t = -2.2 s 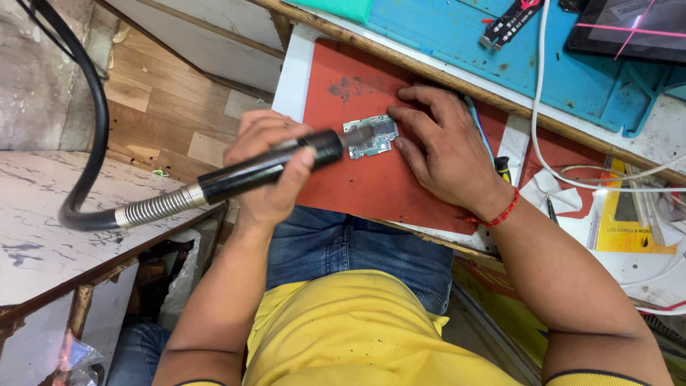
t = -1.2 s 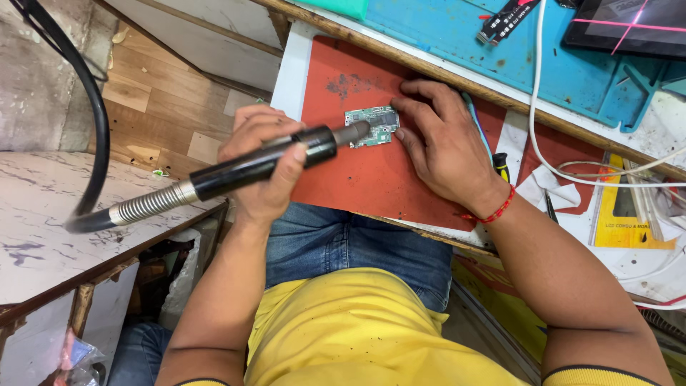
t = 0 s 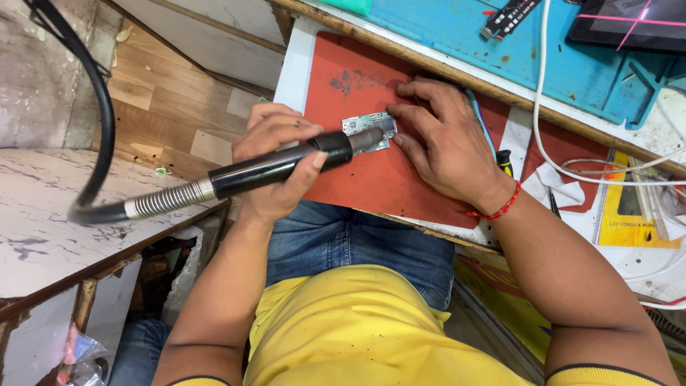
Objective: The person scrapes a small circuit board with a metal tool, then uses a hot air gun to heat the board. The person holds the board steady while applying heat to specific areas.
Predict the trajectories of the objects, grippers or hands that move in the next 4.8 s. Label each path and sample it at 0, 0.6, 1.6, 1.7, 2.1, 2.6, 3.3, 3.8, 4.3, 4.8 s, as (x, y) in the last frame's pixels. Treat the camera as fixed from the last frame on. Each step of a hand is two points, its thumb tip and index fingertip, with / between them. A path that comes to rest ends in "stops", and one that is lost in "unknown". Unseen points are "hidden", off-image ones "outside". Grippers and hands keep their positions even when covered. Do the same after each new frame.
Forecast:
black hot air gun: (280, 166) (266, 157) (271, 174) (263, 158) (271, 166) (267, 156) (273, 161) (275, 168) (274, 171) (262, 157)
left hand: (324, 156)/(314, 134) (310, 140)/(299, 121) (313, 164)/(305, 145) (305, 138)/(295, 122) (312, 151)/(303, 134) (307, 138)/(296, 119) (315, 146)/(304, 129) (319, 159)/(311, 137) (313, 154)/(304, 135) (305, 140)/(294, 126)

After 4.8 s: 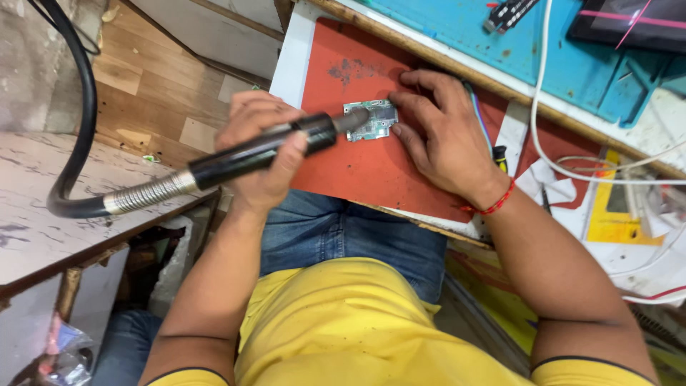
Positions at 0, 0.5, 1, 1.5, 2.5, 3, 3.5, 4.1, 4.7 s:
black hot air gun: (263, 152) (266, 152) (264, 151) (271, 156) (275, 165) (276, 157) (272, 162) (266, 160) (263, 155)
left hand: (306, 136)/(295, 121) (308, 137)/(301, 119) (305, 138)/(294, 118) (315, 145)/(303, 124) (317, 150)/(308, 129) (321, 143)/(309, 121) (318, 148)/(307, 128) (311, 146)/(302, 130) (300, 132)/(288, 118)

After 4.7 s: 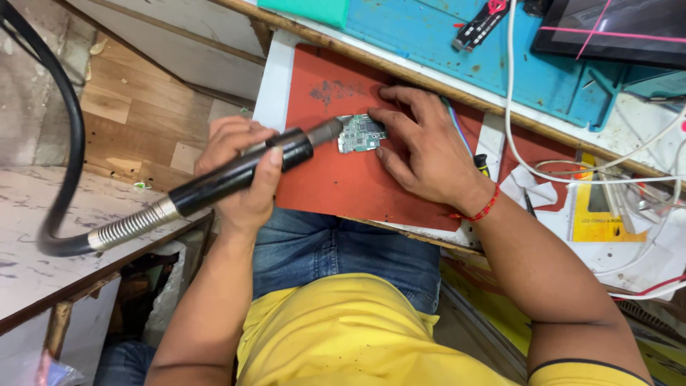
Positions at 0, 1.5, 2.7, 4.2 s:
black hot air gun: (242, 173) (257, 181) (253, 185) (257, 180)
left hand: (278, 149)/(266, 135) (300, 165)/(288, 146) (297, 175)/(289, 154) (298, 172)/(288, 150)

